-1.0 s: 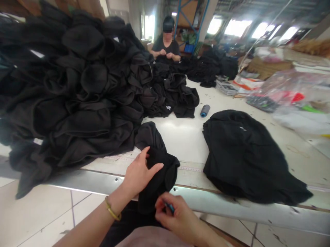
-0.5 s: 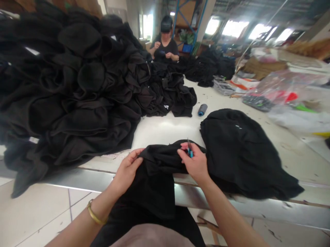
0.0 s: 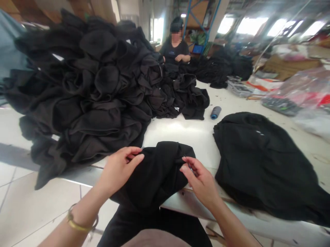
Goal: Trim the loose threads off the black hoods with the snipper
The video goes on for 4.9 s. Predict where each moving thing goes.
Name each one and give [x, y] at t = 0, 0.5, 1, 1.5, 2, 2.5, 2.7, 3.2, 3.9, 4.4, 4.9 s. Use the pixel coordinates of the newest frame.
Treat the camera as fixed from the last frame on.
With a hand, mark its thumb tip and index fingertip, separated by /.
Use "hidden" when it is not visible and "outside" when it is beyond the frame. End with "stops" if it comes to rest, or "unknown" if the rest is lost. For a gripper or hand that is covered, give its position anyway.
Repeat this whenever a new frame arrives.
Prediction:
black fabric hood: [157, 173] [158, 181] [159, 183] [160, 183] [158, 176] [169, 172] [162, 178] [167, 176] [167, 179] [165, 179] [161, 184]
blue-handled thread snipper: [192, 168] [176, 158] [168, 160] [170, 159] [208, 157] [226, 133] [190, 162] [163, 172] [164, 173] [167, 170] [162, 173]
left hand: [144, 159]/[144, 154] [156, 156]/[156, 156] [157, 162]/[159, 159] [157, 164]/[159, 161] [151, 194]/[152, 179] [136, 159]/[137, 154] [139, 167]/[137, 158] [148, 170]/[150, 166] [149, 176]/[151, 173] [149, 171]/[151, 168] [148, 171]/[151, 169]
right hand: [184, 167]/[182, 160] [176, 164]/[173, 156] [168, 163]/[165, 160] [170, 161]/[167, 161] [198, 157]/[201, 153] [212, 135]/[216, 131] [188, 164]/[187, 158] [162, 177]/[161, 172] [163, 177]/[164, 176] [167, 174]/[166, 173] [162, 176]/[161, 176]

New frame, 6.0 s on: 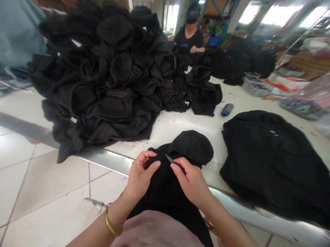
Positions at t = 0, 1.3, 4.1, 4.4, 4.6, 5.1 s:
black fabric hood: [170, 170] [165, 166] [165, 184] [211, 156] [195, 162] [193, 145]
blue-handled thread snipper: [173, 162] [192, 160] [210, 151] outside [231, 137] [255, 188]
left hand: [159, 162]/[155, 155] [165, 151]/[172, 144] unknown
right hand: [174, 165]/[171, 165] [183, 165]/[192, 153] [198, 153]/[196, 153] [288, 107]/[279, 106] [223, 135]/[221, 129] [236, 179]/[237, 175]

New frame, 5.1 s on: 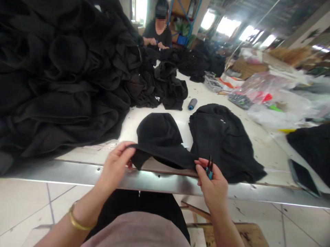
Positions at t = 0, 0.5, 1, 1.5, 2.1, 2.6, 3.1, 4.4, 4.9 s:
black fabric hood: [161, 141] [144, 140] [144, 141] [144, 142] [143, 145] [144, 143] [143, 144] stops
blue-handled thread snipper: [210, 169] [164, 178] [160, 176] [167, 168] [178, 153] [185, 158] [171, 174] stops
left hand: [134, 151]/[136, 147] [149, 166]/[146, 166] [146, 160]/[145, 164] [148, 161]/[149, 166] [156, 166]/[168, 173] [154, 161]/[159, 163] [151, 161]/[150, 169] [151, 164]/[150, 173] [153, 164]/[154, 172]
right hand: [196, 165]/[198, 160] [156, 176]/[156, 170] [159, 182]/[158, 169] [161, 171]/[162, 164] [171, 155]/[175, 154] [175, 157]/[178, 156] [169, 180]/[171, 171] [169, 179]/[168, 174] [172, 178]/[170, 174]

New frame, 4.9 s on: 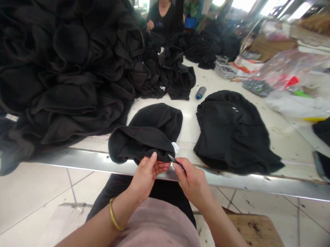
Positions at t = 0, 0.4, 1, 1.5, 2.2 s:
blue-handled thread snipper: [176, 163] [173, 158] [188, 163] [188, 154] [183, 151]
left hand: [158, 152]/[159, 160] [159, 153]/[160, 158] [155, 152]/[155, 159] [141, 158]/[143, 155] [136, 144]/[132, 133]
right hand: [177, 166]/[175, 162] [167, 160]/[171, 148] [175, 162]/[173, 155] [183, 153]/[188, 148] [170, 155]/[174, 145]

